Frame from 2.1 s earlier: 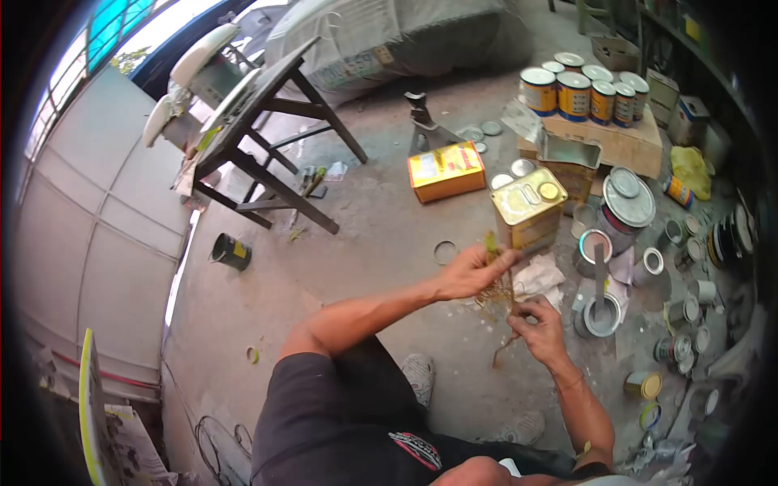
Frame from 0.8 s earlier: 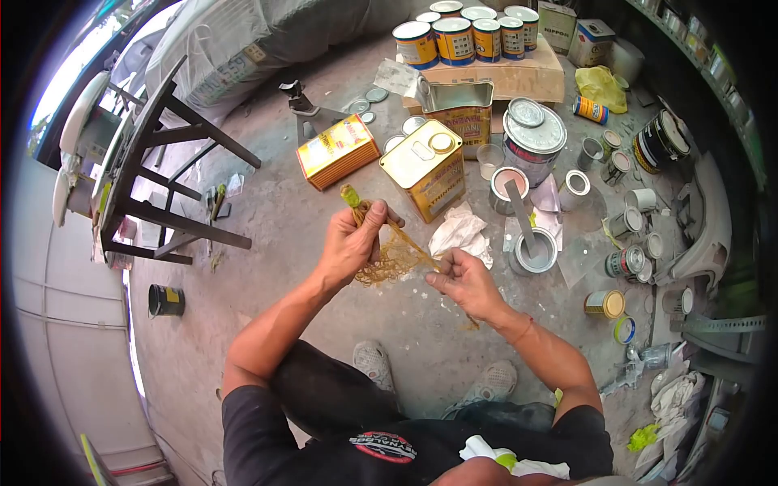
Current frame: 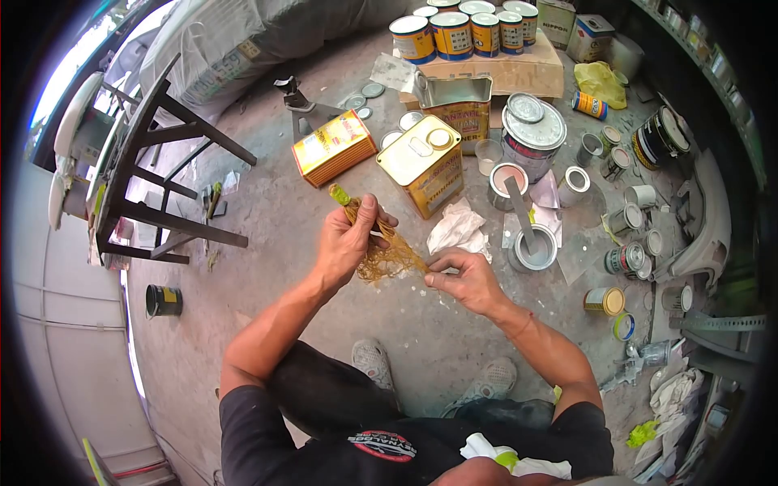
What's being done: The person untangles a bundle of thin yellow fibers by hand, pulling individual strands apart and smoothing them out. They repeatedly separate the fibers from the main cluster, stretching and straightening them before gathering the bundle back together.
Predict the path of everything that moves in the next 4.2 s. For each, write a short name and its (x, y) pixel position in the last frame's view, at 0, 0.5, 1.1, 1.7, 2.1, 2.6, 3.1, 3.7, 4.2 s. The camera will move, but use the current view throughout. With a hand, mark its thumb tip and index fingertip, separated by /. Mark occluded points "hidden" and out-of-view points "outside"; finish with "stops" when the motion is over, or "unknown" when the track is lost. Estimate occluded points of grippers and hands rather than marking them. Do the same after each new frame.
bundle of yellow fibers with green taped end: (385, 249) (391, 265) (366, 280) (369, 280) (343, 219) (365, 239) (441, 279) (365, 257) (397, 248)
left hand: (372, 195)/(386, 218) (379, 201)/(398, 218) (399, 278)/(387, 281) (388, 286)/(370, 299) (354, 219)/(341, 219) (365, 208)/(370, 219) (460, 277)/(458, 254) (355, 249)/(364, 246) (402, 240)/(406, 235)
right hand: (428, 278)/(428, 271) (433, 271)/(434, 265) (480, 251)/(479, 240) (497, 226)/(498, 226) (465, 289)/(470, 288) (470, 273)/(463, 271) (465, 252)/(457, 251) (520, 228)/(508, 239) (462, 280)/(463, 251)

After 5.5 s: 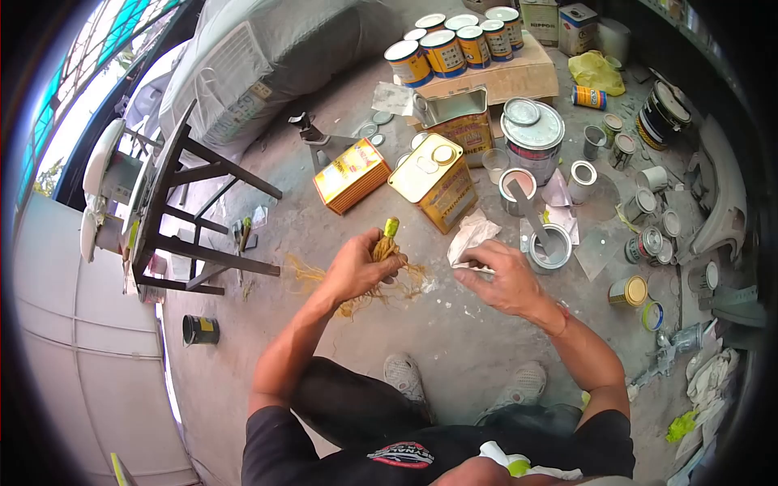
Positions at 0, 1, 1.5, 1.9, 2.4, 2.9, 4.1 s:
bundle of yellow fibers with green taped end: (383, 261) (431, 291) (292, 240) (395, 255) (455, 285) (406, 251) (442, 290)
left hand: (405, 259)/(394, 253) (432, 234)/(434, 244) (212, 219)/(222, 221) (387, 230)/(384, 225) (448, 270)/(446, 259) (349, 219)/(358, 214) (431, 275)/(430, 271)
right hand: (461, 272)/(464, 258) (477, 283)/(467, 272) (481, 319)/(475, 314) (457, 274)/(457, 266) (454, 284)/(453, 271) (494, 261)/(499, 278) (449, 287)/(433, 293)

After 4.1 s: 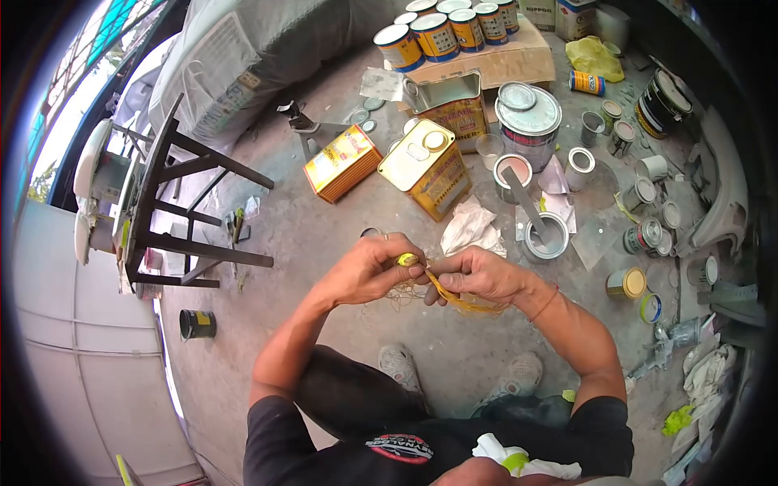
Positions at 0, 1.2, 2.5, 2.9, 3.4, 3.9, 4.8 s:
bundle of yellow fibers with green taped end: (432, 286) (287, 242) (443, 295) (435, 294) (424, 284) (426, 280) (420, 277)
left hand: (420, 270)/(419, 266) (241, 208)/(254, 218) (432, 262)/(439, 251) (425, 272)/(416, 265) (412, 238)/(406, 231) (415, 268)/(418, 258) (408, 279)/(404, 263)
right hand: (438, 283)/(423, 288) (507, 355)/(508, 342) (445, 273)/(445, 267) (447, 256)/(449, 250) (436, 259)/(433, 248) (445, 262)/(441, 259) (433, 265)/(426, 260)

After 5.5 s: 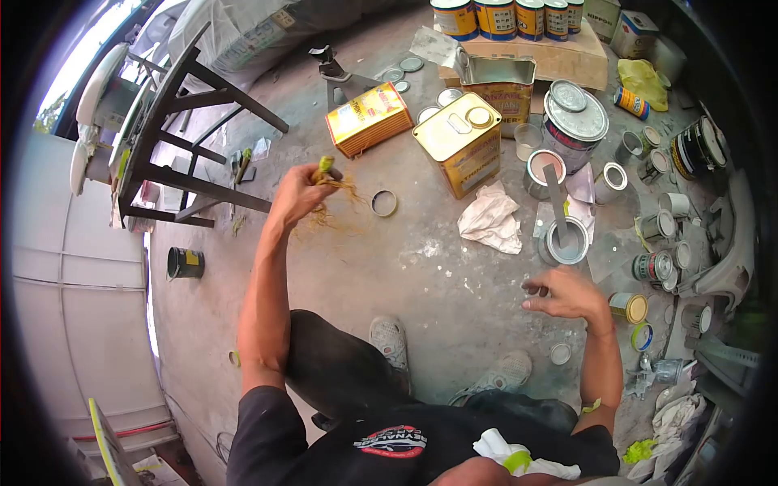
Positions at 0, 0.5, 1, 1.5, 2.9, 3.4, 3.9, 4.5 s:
bundle of yellow fibers with green taped end: (328, 194) (462, 267) (468, 248) (458, 260) (448, 266) (456, 266) (355, 206) (380, 248)
left hand: (332, 186)/(333, 181) (459, 243)/(471, 239) (461, 220)/(462, 220) (454, 229)/(468, 223) (461, 228)/(468, 224) (450, 243)/(453, 228) (339, 179)/(342, 174) (381, 229)/(389, 211)
right hand: (528, 309)/(532, 301) (464, 234)/(466, 215) (460, 255)/(471, 234) (470, 240)/(470, 231) (470, 252)/(479, 242) (485, 242)/(482, 232) (523, 281)/(520, 288) (514, 268)/(518, 266)

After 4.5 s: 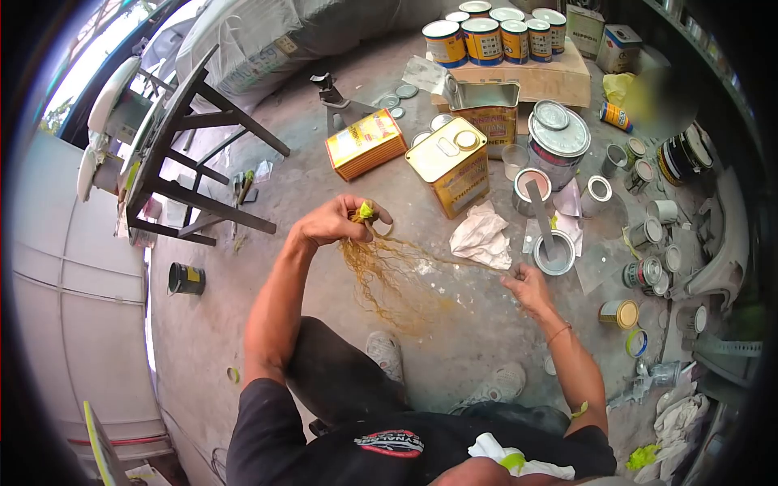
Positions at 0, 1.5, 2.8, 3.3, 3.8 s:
bundle of yellow fibers with green taped end: (374, 261) (330, 208) (348, 222) (320, 229) (326, 227)
left hand: (374, 241)/(382, 226) (272, 156)/(277, 162) (348, 153)/(343, 154) (275, 170)/(268, 179) (277, 165)/(278, 179)
right hand: (502, 280)/(506, 278) (439, 314)/(442, 313) (450, 302)/(454, 300) (451, 330)/(458, 330) (473, 303)/(487, 296)

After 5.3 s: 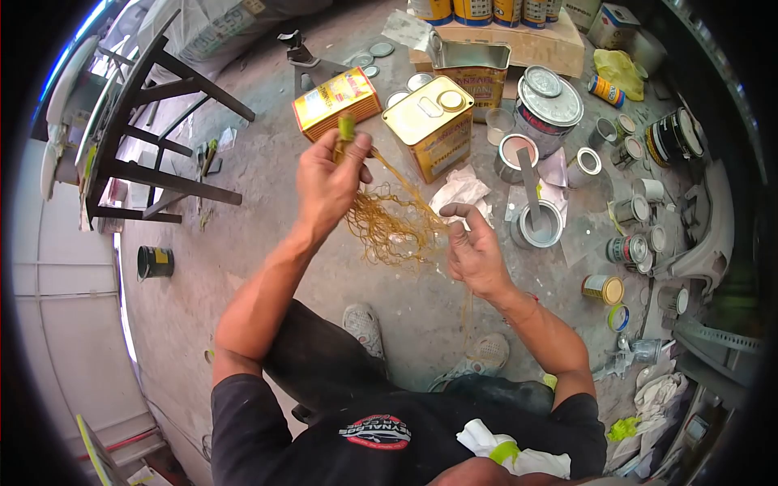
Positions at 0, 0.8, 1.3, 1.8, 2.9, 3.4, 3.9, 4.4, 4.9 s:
bundle of yellow fibers with green taped end: (379, 213) (308, 189) (299, 195) (397, 238) (421, 245) (390, 269) (423, 245) (387, 216) (443, 275)
left hand: (370, 139)/(369, 145) (262, 121)/(266, 132) (251, 133)/(253, 146) (428, 213)/(415, 212) (431, 223)/(432, 210) (425, 243)/(414, 250) (432, 204)/(433, 220) (388, 158)/(381, 183) (456, 301)/(457, 281)
right hand: (443, 230)/(440, 240) (425, 282)/(429, 295) (448, 284)/(442, 289) (439, 226)/(423, 219) (441, 225)/(439, 223) (465, 206)/(474, 207) (461, 224)/(452, 234) (524, 191)/(512, 240) (455, 203)/(466, 198)

